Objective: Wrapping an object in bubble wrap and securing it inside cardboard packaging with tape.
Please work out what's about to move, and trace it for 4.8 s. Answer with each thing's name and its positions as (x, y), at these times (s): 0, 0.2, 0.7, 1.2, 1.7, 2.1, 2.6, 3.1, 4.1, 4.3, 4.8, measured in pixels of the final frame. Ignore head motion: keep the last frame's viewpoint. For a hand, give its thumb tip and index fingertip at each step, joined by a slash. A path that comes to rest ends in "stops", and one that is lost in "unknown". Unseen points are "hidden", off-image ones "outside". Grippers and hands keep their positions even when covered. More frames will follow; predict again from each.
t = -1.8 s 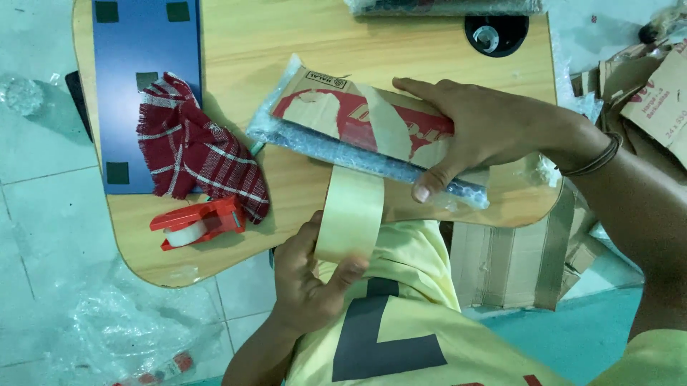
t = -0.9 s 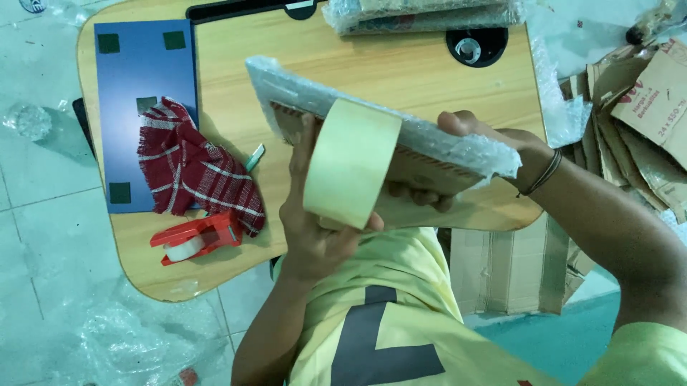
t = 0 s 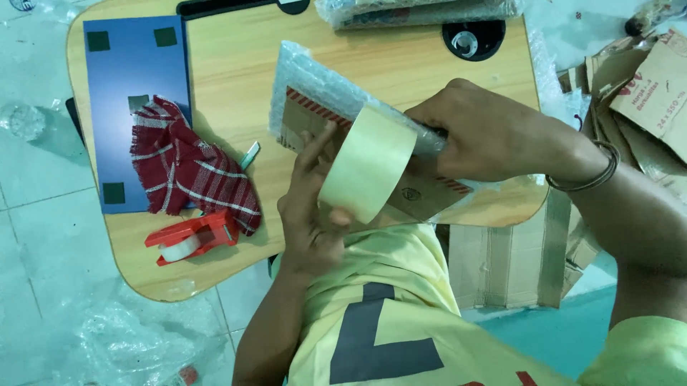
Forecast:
bubble-wrapped cardboard package: (376, 134) (374, 136) (367, 147) (368, 145) (366, 146) (368, 146) (366, 149) (367, 149) (362, 154) (361, 151) (364, 131)
large roll of packing tape: (367, 164) (362, 173) (351, 201) (351, 204) (353, 200) (354, 198) (349, 210) (351, 207) (351, 212) (347, 212) (367, 203)
left hand: (348, 216)/(359, 175) (346, 213)/(354, 194) (351, 226)/(350, 223) (352, 225)/(350, 220) (356, 222)/(351, 213) (358, 221)/(354, 212) (354, 215)/(350, 234) (357, 242)/(356, 232) (361, 234)/(354, 212) (356, 235)/(350, 219) (371, 250)/(357, 209)
right hand: (433, 160)/(429, 152) (416, 165)/(421, 153) (403, 174)/(417, 158) (407, 176)/(440, 158) (365, 136)/(388, 130) (373, 152)/(387, 135) (371, 155)/(388, 138) (357, 159)/(388, 138) (359, 164)/(380, 142) (356, 166)/(380, 133) (390, 150)/(383, 117)

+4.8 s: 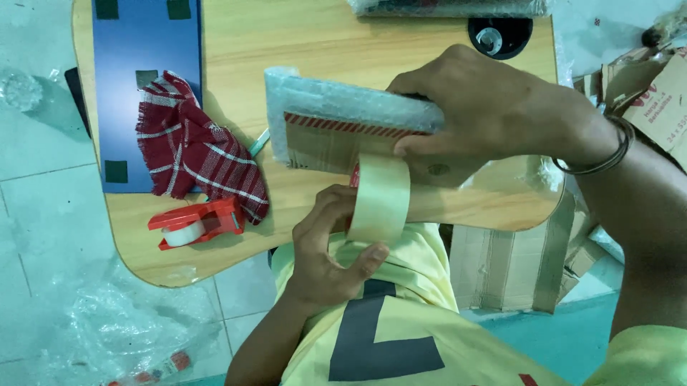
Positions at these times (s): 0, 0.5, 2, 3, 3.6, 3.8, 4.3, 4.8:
bubble-wrapped cardboard package: (381, 127) (398, 113) (413, 110) (411, 111) (421, 108) stops
large roll of packing tape: (379, 199) (400, 187) stops
green utility knife: (260, 143) (260, 143) (260, 163) (284, 163) (341, 140) (346, 141) (320, 151) (349, 152)
left hand: (384, 247)/(371, 205) (272, 166)/(272, 134) (246, 165)/(234, 154) (298, 158)/(299, 142) (363, 150)/(387, 128) (366, 147)/(386, 132) (342, 155)/(356, 138) (368, 153)/(380, 140)
right hand: (407, 147)/(401, 112) (423, 140)/(407, 77) (422, 138)/(408, 59) (440, 133)/(410, 62) (409, 103)/(435, 52) (401, 115)/(425, 64) (427, 108)/(424, 70) (393, 120)/(425, 69)

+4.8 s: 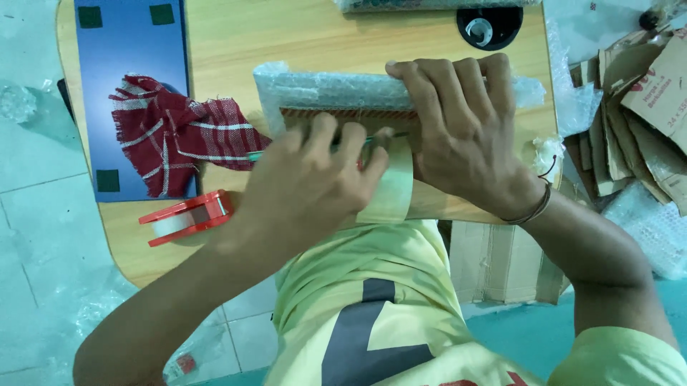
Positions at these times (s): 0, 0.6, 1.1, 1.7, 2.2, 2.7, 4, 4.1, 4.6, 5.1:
green utility knife: (327, 146) (286, 156) (289, 146) (327, 139) (324, 147) (320, 154) (346, 132) (346, 135) (349, 132) (319, 130)
left hand: (346, 146)/(357, 132) (307, 152)/(333, 125) (316, 150)/(315, 141) (339, 147)/(344, 141) (338, 148)/(342, 151) (334, 153)/(342, 150) (333, 146)/(359, 111) (331, 148)/(351, 118) (341, 142)/(364, 117) (318, 152)/(332, 120)
right hand: (369, 111)/(396, 58) (412, 96)/(395, 61) (408, 95)/(396, 57) (380, 105)/(395, 58) (381, 104)/(395, 57) (400, 97)/(395, 58) (396, 97)/(393, 57) (399, 96)/(393, 56) (381, 102)/(392, 57) (403, 96)/(391, 56)

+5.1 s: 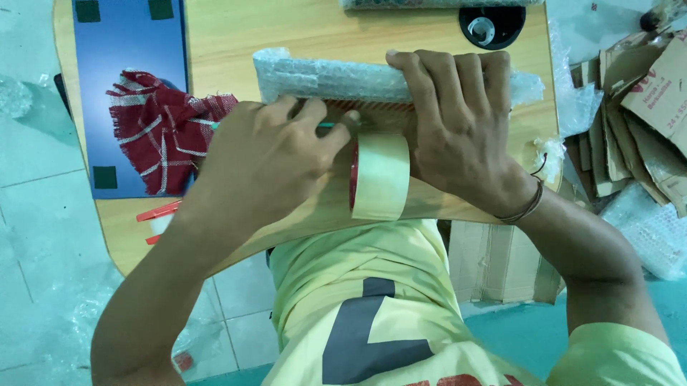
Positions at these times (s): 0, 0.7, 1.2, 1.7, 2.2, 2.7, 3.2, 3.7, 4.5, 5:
green utility knife: (322, 125) (303, 120) (332, 120) (337, 119) (336, 119) (347, 115) (345, 119) (342, 123) (297, 123) (294, 115)
left hand: (321, 147)/(335, 115) (317, 144)/(336, 109) (329, 130)/(349, 111) (335, 128)/(350, 111) (330, 131)/(344, 115) (352, 121)/(363, 109) (339, 131)/(333, 133) (346, 132)/(352, 119) (306, 134)/(326, 116) (299, 129)/(324, 109)
right hand: (406, 92)/(396, 51) (410, 92)/(394, 50) (400, 93)/(397, 47) (397, 95)/(397, 50) (381, 94)/(395, 47) (387, 94)/(392, 46) (385, 90)/(394, 46) (375, 93)/(394, 44) (406, 98)/(395, 46) (389, 103)/(397, 42)

